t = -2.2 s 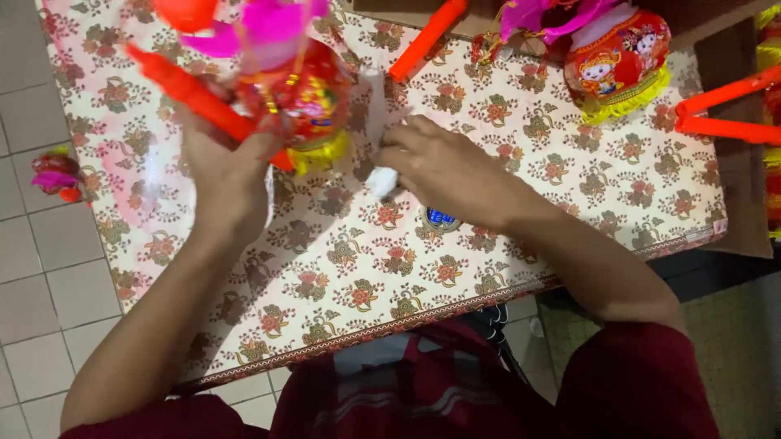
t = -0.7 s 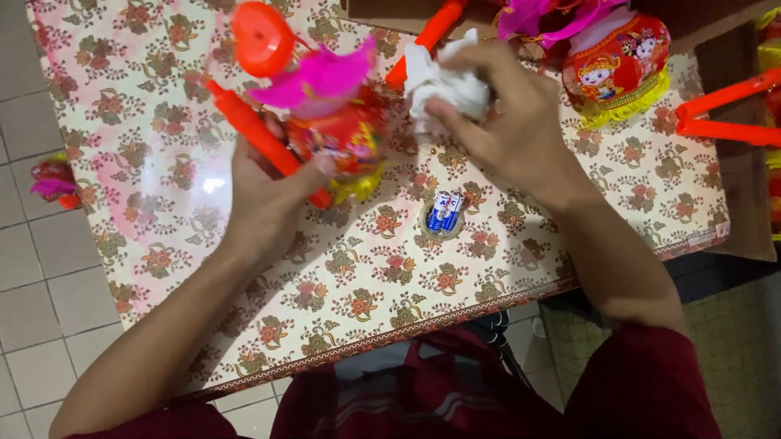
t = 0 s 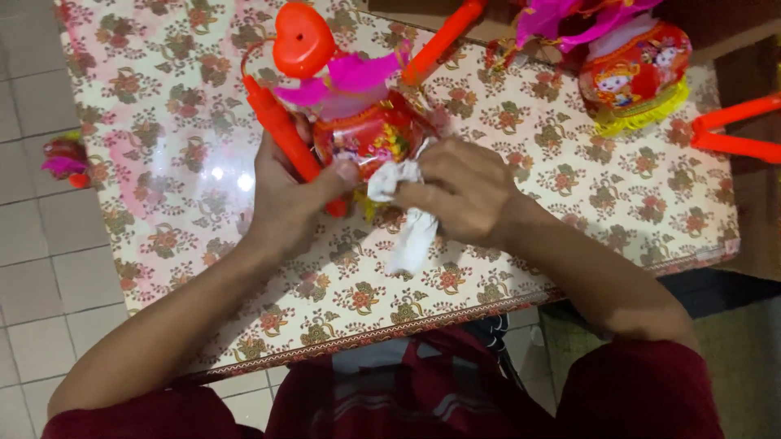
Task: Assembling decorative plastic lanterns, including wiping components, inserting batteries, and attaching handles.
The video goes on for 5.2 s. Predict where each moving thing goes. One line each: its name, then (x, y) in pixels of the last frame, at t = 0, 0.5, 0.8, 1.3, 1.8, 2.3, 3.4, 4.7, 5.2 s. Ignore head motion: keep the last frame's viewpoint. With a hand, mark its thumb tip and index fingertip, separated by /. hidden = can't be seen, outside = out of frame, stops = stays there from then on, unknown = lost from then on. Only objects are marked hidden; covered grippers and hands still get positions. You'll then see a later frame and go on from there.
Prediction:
red lantern with pink roof: (364, 122) (369, 136) (353, 129) (378, 142) (360, 119) (397, 140) (369, 124) (378, 135) (365, 130)
orange handle tube: (297, 149) (299, 146) (285, 134) (306, 161) (300, 141) (338, 158) (316, 141) (309, 150) (296, 140)
orange handle cap: (257, 95) (256, 91) (253, 97) (271, 128) (251, 82) (302, 107) (272, 90) (268, 103) (261, 95)
white wiping cloth: (405, 210) (459, 135) (440, 167) (474, 144) (516, 84) (520, 124) (432, 128) (437, 164) (442, 133)
left hand: (347, 169)/(303, 140) (345, 183)/(320, 113) (362, 190)/(330, 117) (384, 200)/(343, 138) (327, 155)/(317, 116) (382, 177)/(372, 128) (342, 156)/(349, 99) (374, 202)/(335, 128) (359, 188)/(342, 103)
right hand: (397, 200)/(402, 195) (435, 148)/(430, 108) (397, 177)/(415, 137) (422, 159)/(431, 104) (502, 88)/(535, 55) (540, 134)/(541, 100) (433, 151)/(448, 136) (441, 158)/(440, 135) (444, 154)/(444, 134)

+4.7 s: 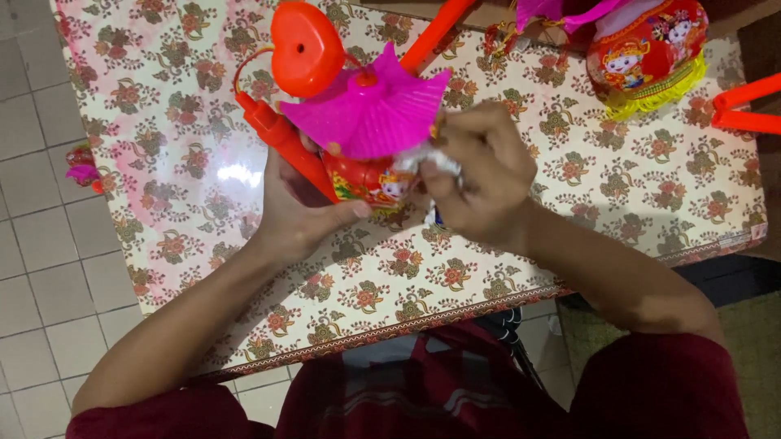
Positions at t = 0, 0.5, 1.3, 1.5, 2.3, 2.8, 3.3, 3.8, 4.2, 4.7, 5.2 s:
red lantern with pink roof: (369, 137) (355, 133) (345, 129) (350, 135) (343, 131) (334, 132) (346, 137) (333, 146) (346, 143) (334, 150) (330, 129)
orange handle tube: (299, 156) (284, 147) (283, 146) (270, 132) (254, 122) (237, 113) (260, 117) (250, 108) (256, 107) (249, 107) (257, 112)
orange handle cap: (254, 111) (246, 104) (235, 98) (240, 108) (230, 98) (215, 87) (242, 94) (237, 88) (238, 79) (238, 85) (232, 78)
white wiping cloth: (430, 165) (437, 131) (407, 162) (412, 159) (375, 216) (399, 192) (405, 194) (408, 206) (432, 158) (427, 165) (408, 173)
left hand: (367, 206)/(326, 132) (351, 192)/(330, 106) (337, 197)/(307, 109) (349, 207)/(308, 120) (340, 208)/(296, 106) (324, 189)/(307, 106) (360, 195)/(325, 106) (328, 198)/(310, 106) (321, 190)/(302, 118) (296, 186)/(295, 113) (298, 158)/(298, 106)
right hand: (432, 159)/(433, 134) (439, 152)/(439, 131) (389, 189)/(403, 160) (419, 173)/(428, 140) (400, 226)/(381, 220) (412, 197)/(413, 181) (435, 218)/(418, 188) (411, 215)/(404, 203) (395, 205)/(430, 135) (400, 191)/(413, 167) (407, 182)/(411, 170)

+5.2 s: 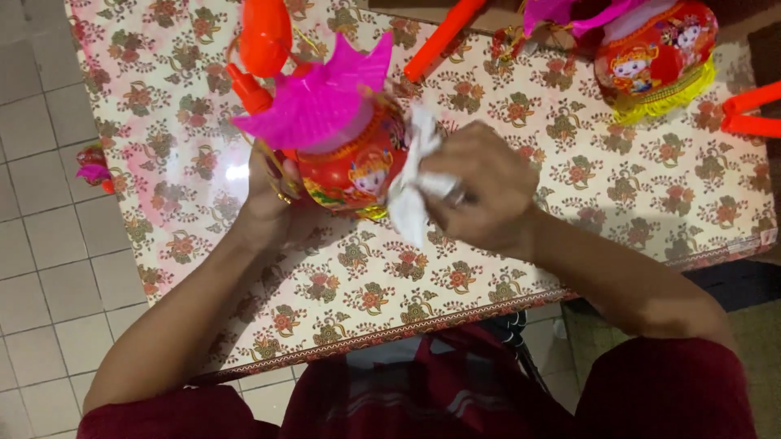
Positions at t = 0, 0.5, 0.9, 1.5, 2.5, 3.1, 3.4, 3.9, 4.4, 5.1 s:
red lantern with pink roof: (339, 137) (361, 146) (351, 123) (361, 155) (341, 152) (328, 123) (328, 122) (390, 125) (410, 95) (406, 110)
orange handle tube: (269, 119) (274, 126) (308, 163) (281, 145) (263, 118) (240, 110) (257, 130) (287, 140) (276, 124) (275, 157)
orange handle cap: (245, 87) (250, 98) (250, 104) (254, 111) (245, 97) (206, 77) (203, 82) (247, 89) (247, 76) (262, 107)
white wiping cloth: (415, 180) (437, 173) (419, 149) (423, 191) (412, 187) (463, 107) (452, 106) (541, 125) (541, 125) hidden
left hand: (307, 165)/(308, 114) (334, 191)/(313, 115) (319, 166)/(299, 122) (345, 215)/(318, 157) (285, 158)/(302, 143) (249, 107)/(269, 114) (291, 136)/(279, 99) (315, 162)/(298, 82) (314, 134)/(275, 115) (326, 162)/(260, 144)
right hand: (414, 189)/(418, 177) (435, 158)/(431, 129) (428, 160)/(426, 132) (425, 189)/(429, 165) (414, 196)/(420, 177) (458, 106)/(474, 74) (469, 88)/(463, 54) (428, 167)/(415, 95) (408, 147)/(470, 56) (388, 165)/(455, 75)

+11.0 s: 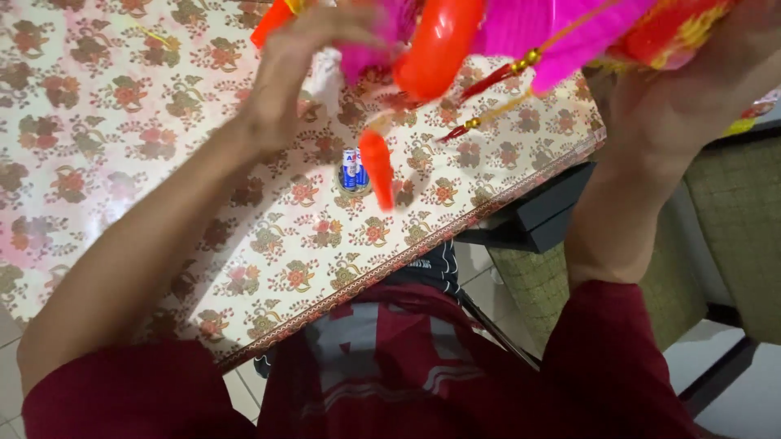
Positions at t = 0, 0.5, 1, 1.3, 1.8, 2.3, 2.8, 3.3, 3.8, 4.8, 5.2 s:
red lantern with pink roof: hidden (509, 26) (281, 50) (297, 48) stops
orange handle tube: hidden (196, 96) (88, 124) (135, 131) (230, 170) (231, 172) (209, 176) (211, 179) (221, 182) (156, 153) (233, 192)
orange handle cap: hidden hidden (136, 77) (189, 94) (289, 165) (299, 176) (303, 170) (304, 168) (308, 170) (318, 64) (269, 129)
left hand: (308, 40)/(381, 56) (187, 108)/(206, 66) (105, 109)/(79, 114) (149, 120)/(134, 120) (232, 170)/(201, 157) (223, 177)/(221, 173) (208, 156)/(200, 165) (214, 150)/(210, 163) (237, 166)/(220, 166) (163, 171)/(180, 158) (240, 197)/(253, 177)

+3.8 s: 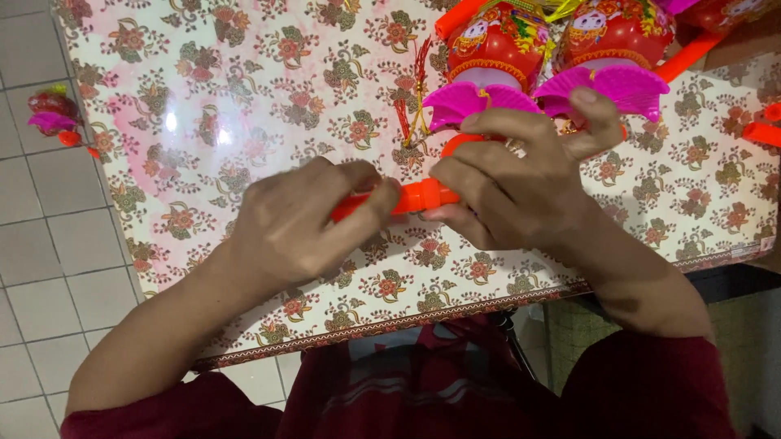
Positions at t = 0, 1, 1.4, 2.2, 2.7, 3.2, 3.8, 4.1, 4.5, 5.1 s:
orange handle tube: (372, 201) (337, 167) (388, 223) (426, 242) (440, 230) (439, 229) (404, 230) (407, 223) (407, 210) (416, 204)
orange handle cap: (439, 193) (499, 83) (412, 132) (378, 144) stops
blue and white AA battery: (481, 204) (481, 204) (481, 204) (481, 204) (494, 194) (458, 239) (415, 243) hidden hidden hidden
blue and white AA battery: (491, 204) (491, 204) (491, 204) (491, 204) (491, 204) (491, 204) (491, 204) (491, 204) (491, 204) (492, 185)
left hand: (392, 187)/(380, 186) (346, 199)/(348, 170) (396, 233)/(409, 209) (435, 281)/(446, 229) (452, 245)/(455, 220) (451, 247)/(459, 219) (408, 216)/(422, 212) (416, 215)/(424, 204) (408, 202)/(425, 191) (432, 224)/(436, 184)
right hand: (435, 212)/(441, 170) (494, 93)/(518, 75) (432, 160)/(423, 112) (496, 202)/(504, 170) (492, 197)/(506, 175) (458, 248)/(467, 244) (415, 255)/(416, 252) (499, 233)/(473, 216) (489, 196)/(521, 174) (502, 189)/(530, 171)

